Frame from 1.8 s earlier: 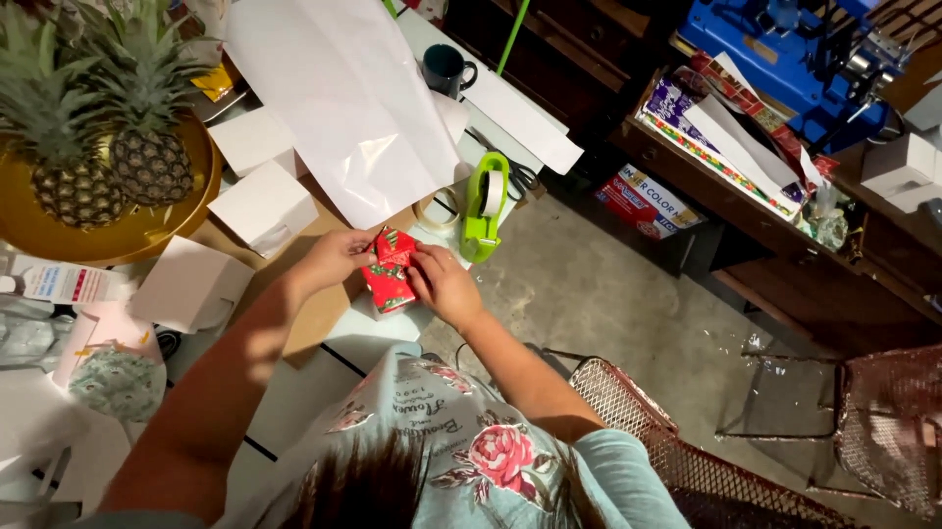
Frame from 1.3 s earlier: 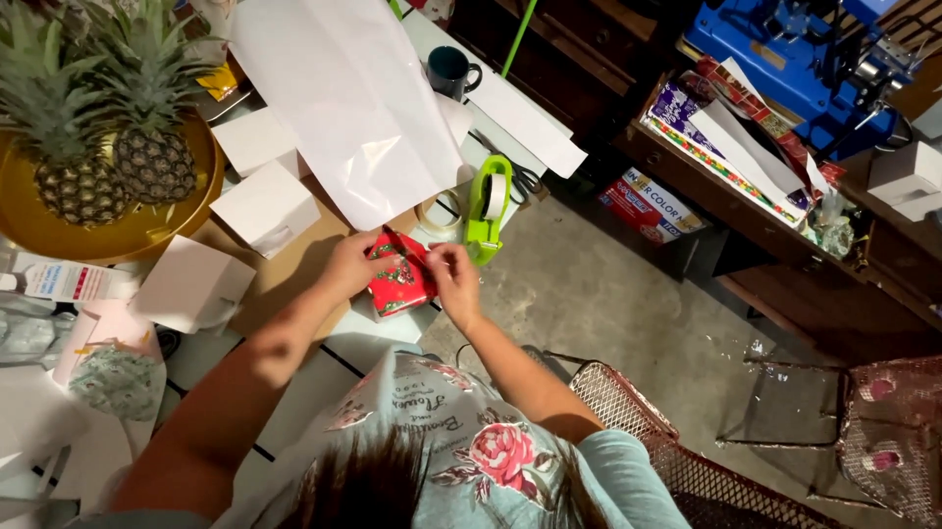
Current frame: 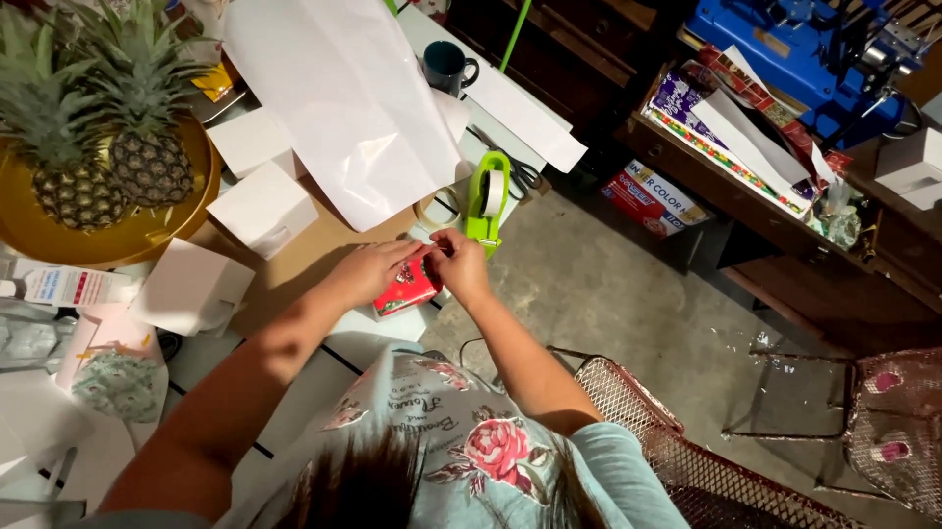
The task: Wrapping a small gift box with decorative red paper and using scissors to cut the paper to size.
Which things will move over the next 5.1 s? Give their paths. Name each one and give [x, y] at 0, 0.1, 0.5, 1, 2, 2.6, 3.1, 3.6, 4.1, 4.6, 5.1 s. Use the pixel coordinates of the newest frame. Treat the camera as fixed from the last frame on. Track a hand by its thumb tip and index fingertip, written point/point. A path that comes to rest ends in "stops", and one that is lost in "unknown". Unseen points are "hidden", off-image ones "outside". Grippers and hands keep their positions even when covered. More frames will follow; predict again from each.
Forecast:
left hand: [402, 266]/[421, 243] [408, 276]/[421, 245] [418, 313]/[418, 256] [410, 311]/[425, 265] [416, 307]/[439, 279] [419, 309]/[441, 273] [414, 310]/[439, 269] [411, 318]/[441, 271] [414, 311]/[441, 274] [415, 305]/[437, 269] [427, 306]/[437, 293]
right hand: [433, 251]/[432, 239] [434, 253]/[432, 240] [436, 268]/[432, 256] [442, 275]/[438, 269] [421, 250]/[427, 250] [437, 261]/[445, 261] [447, 257]/[451, 260] [451, 259]/[454, 259] [451, 256]/[451, 260] [443, 255]/[446, 259] [417, 265]/[423, 269]

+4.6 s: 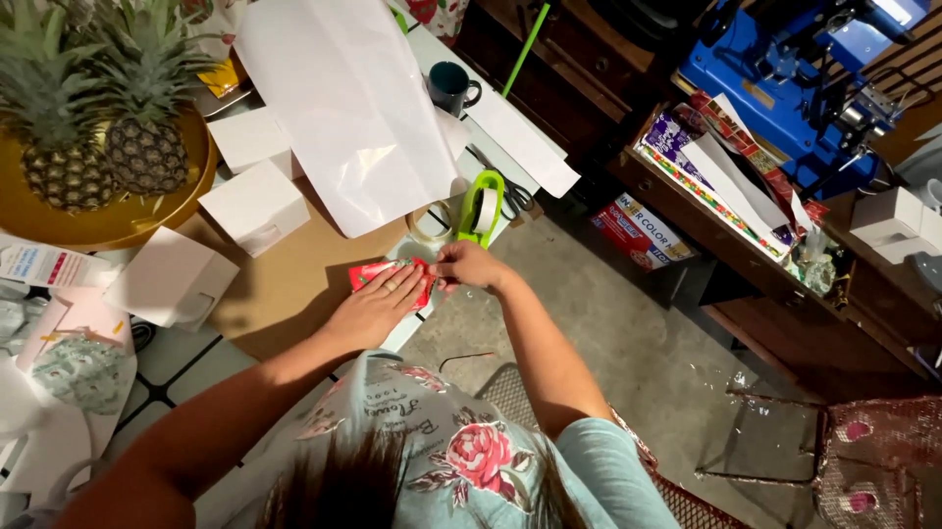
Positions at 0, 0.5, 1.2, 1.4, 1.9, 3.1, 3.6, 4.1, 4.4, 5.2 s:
left hand: [398, 316]/[423, 282] [409, 318]/[421, 306] [390, 326]/[392, 258] [392, 324]/[398, 267] [389, 327]/[409, 276] [405, 311]/[393, 271] [410, 318]/[391, 270] [378, 331]/[393, 264] [373, 326]/[396, 264] [366, 279]/[390, 274]
right hand: [430, 269]/[433, 273] [403, 276]/[409, 282] [403, 304]/[401, 287] [405, 318]/[398, 291] [410, 323]/[393, 300] [490, 259]/[488, 270] [479, 269]/[480, 279] [487, 275]/[480, 282] [478, 275]/[473, 280] [455, 285]/[459, 289]

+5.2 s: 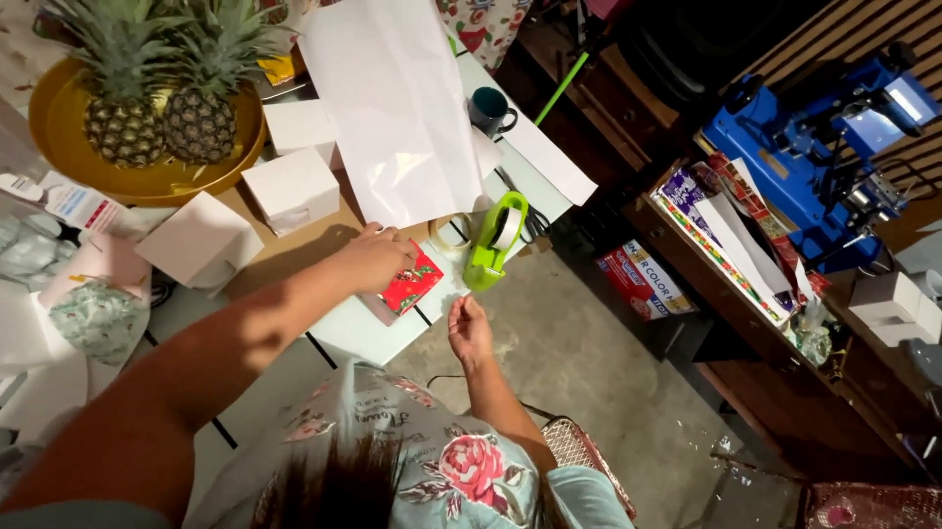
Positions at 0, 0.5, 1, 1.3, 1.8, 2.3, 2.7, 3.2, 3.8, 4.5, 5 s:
small gift box in red wrapping paper: [408, 279] [403, 281] [408, 272] [405, 273] [393, 276] [391, 272] [390, 269] [394, 281] [399, 286] stops
left hand: [386, 272]/[409, 271] [386, 273]/[408, 263] [398, 278]/[411, 264] [400, 280]/[407, 243] [380, 235]/[380, 218] [375, 253]/[384, 234] [398, 275]/[371, 252] [393, 267]/[384, 252] [380, 278]/[395, 260] [406, 312]/[403, 293] [377, 290]/[403, 271]
right hand: [466, 294]/[469, 299] [449, 303]/[454, 310] [471, 272]/[473, 274] [445, 243]/[452, 237] [425, 241]/[432, 241] [397, 250]/[414, 239] [391, 250]/[410, 236] [394, 263]/[418, 252] [404, 258]/[422, 247] [404, 260]/[422, 248] [411, 266]/[422, 251]

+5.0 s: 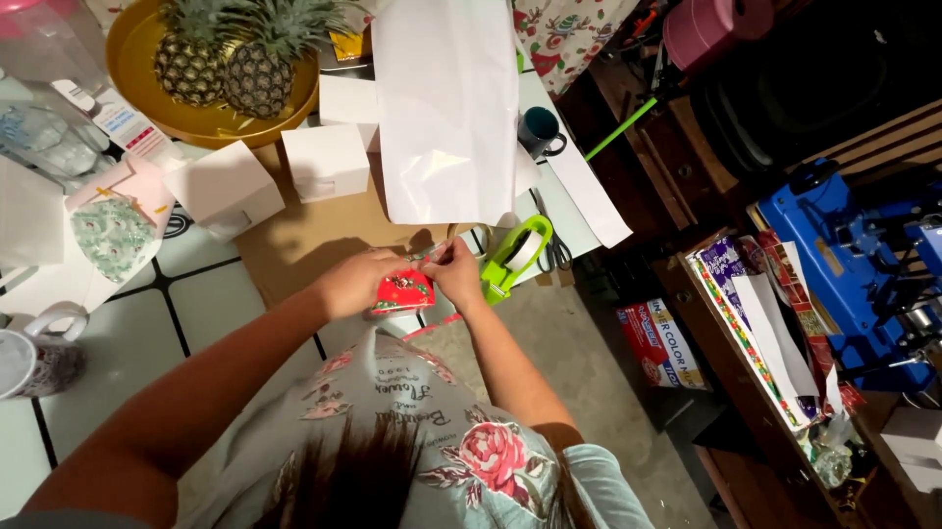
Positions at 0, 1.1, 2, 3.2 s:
black scissors: [553, 244] [552, 243] [562, 286] [411, 348]
left hand: [381, 282]/[411, 270] [384, 289]/[414, 287] [400, 278]/[399, 277] [406, 289]/[406, 281]
right hand: [423, 268]/[437, 255] [558, 242]/[575, 242] [555, 307]/[574, 304] [392, 385]/[428, 362]

